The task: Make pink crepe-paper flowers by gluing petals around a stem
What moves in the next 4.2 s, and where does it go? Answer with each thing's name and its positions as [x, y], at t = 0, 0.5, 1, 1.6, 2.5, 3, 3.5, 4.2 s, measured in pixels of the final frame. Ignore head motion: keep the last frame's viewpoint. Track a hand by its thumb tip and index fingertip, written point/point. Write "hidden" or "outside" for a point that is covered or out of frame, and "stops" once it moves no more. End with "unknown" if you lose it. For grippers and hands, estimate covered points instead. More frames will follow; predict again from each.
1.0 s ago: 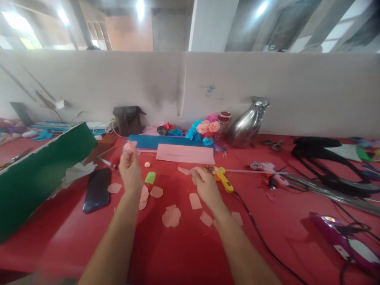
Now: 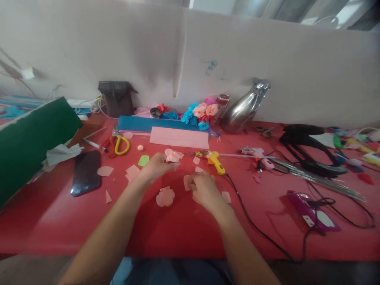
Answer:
pink crepe-paper flower on stem: [172, 156] [175, 157] [179, 160] [179, 158] [177, 162] [181, 163] [180, 161] [176, 165]
pink crepe-paper petal: [188, 183] [187, 183] [189, 175] [194, 168] [197, 169] [198, 168] [196, 170] [194, 173]
left hand: [179, 165]/[178, 166] [179, 169]/[178, 170] [190, 172]/[187, 172] [189, 170]/[188, 167] [191, 167]/[190, 169] [191, 169]/[188, 171] [191, 168]/[186, 172] [188, 170]/[184, 173]
right hand: [195, 187]/[189, 189] [191, 183]/[189, 183] [191, 171]/[192, 173] [197, 166]/[196, 168] [195, 167]/[193, 167] [194, 169]/[194, 170] stops

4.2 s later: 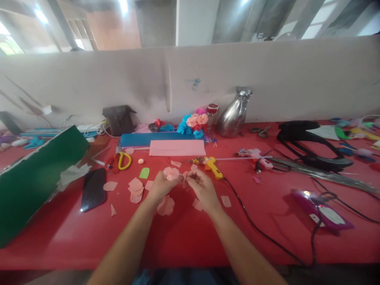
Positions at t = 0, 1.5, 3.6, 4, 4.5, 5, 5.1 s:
pink crepe-paper flower on stem: [172, 173] [172, 173] [165, 168] [166, 168] [167, 167] [170, 168] [170, 168]
yellow hot glue gun: [212, 166] [212, 166] [210, 163] [215, 159] [215, 166] [198, 176] [197, 177]
pink crepe-paper petal: [185, 179] [183, 178] [178, 177] [177, 180] stops
left hand: [182, 177]/[179, 180] [182, 177]/[180, 179] [175, 174]/[173, 176] [173, 177]/[171, 177] stops
right hand: [187, 177]/[188, 178] [185, 179]/[184, 179] [212, 167]/[214, 164] [212, 167]/[211, 164] [205, 173]/[208, 175] [191, 182]/[201, 190] [191, 182]/[200, 189]

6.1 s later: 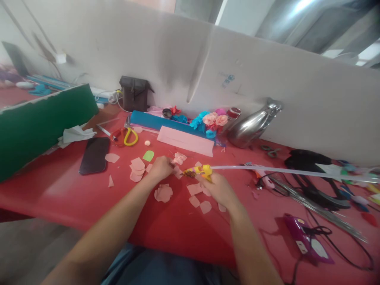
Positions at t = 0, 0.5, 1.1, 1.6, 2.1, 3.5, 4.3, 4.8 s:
pink crepe-paper flower on stem: [178, 159] [178, 159] [179, 159] [177, 156] hidden [185, 152] stops
yellow hot glue gun: [204, 173] [204, 171] [209, 174] [219, 168] [222, 171] stops
pink crepe-paper petal: [178, 172] [178, 172] [179, 173] [186, 170] [188, 165] [193, 152] [193, 150] hidden
left hand: [175, 171]/[173, 170] [175, 171]/[173, 170] [175, 171]/[173, 171] [182, 166]/[180, 166] unknown
right hand: [198, 175]/[199, 180] [199, 173]/[202, 179] [204, 177]/[204, 179] [218, 164]/[221, 169] [191, 161]/[188, 166] [197, 151]/[193, 160] [195, 152]/[189, 156] [192, 156]/[187, 155]

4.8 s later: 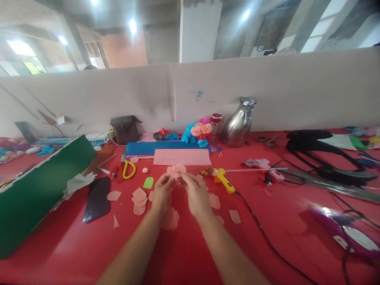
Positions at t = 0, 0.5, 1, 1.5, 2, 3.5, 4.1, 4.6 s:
right hand: [182, 174]/[178, 174] [177, 176]/[175, 171] [176, 178]/[174, 171] [176, 177]/[175, 171] [178, 176]/[178, 175] [177, 178]/[173, 175] stops

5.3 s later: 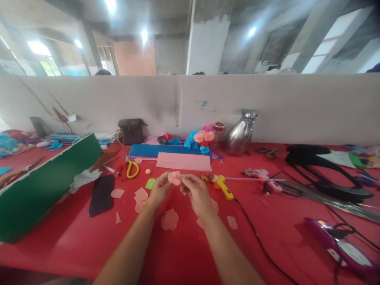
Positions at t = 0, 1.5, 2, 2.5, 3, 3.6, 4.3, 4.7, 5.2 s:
right hand: [183, 177]/[180, 181] [188, 174]/[186, 183] [186, 176]/[182, 183] [183, 179]/[180, 183] [184, 177]/[182, 181] [179, 179]/[179, 177] [199, 175]/[196, 175] [219, 187]/[222, 183] [220, 188]/[217, 185]

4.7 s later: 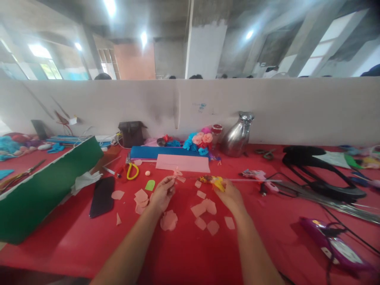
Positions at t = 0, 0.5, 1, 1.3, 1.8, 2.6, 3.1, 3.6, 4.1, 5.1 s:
pink crepe-paper flower on stem: [177, 173] [179, 176] [174, 173] [169, 172] [164, 171] [173, 172] [174, 173] [174, 172] [175, 172] [179, 171]
yellow hot glue gun: [218, 183] [221, 178] [214, 175] [204, 180] [214, 176] [193, 185] [192, 185] [191, 185] [193, 186] [216, 187]
left hand: [176, 180]/[174, 179] [177, 182]/[175, 181] [173, 178]/[171, 178] [171, 177]/[169, 177] [167, 175]/[164, 176] [173, 177]/[171, 178] [174, 178]/[173, 179] [174, 179]/[173, 179] [174, 178]/[173, 179] [177, 179]/[177, 179]
right hand: [217, 188]/[220, 184] [217, 188]/[215, 186] [206, 178]/[207, 176] [199, 185]/[200, 183] [204, 177]/[206, 181] [190, 189]/[190, 187] [189, 189]/[190, 187] [188, 189]/[190, 187] [190, 190]/[190, 189] [179, 178]/[176, 177]

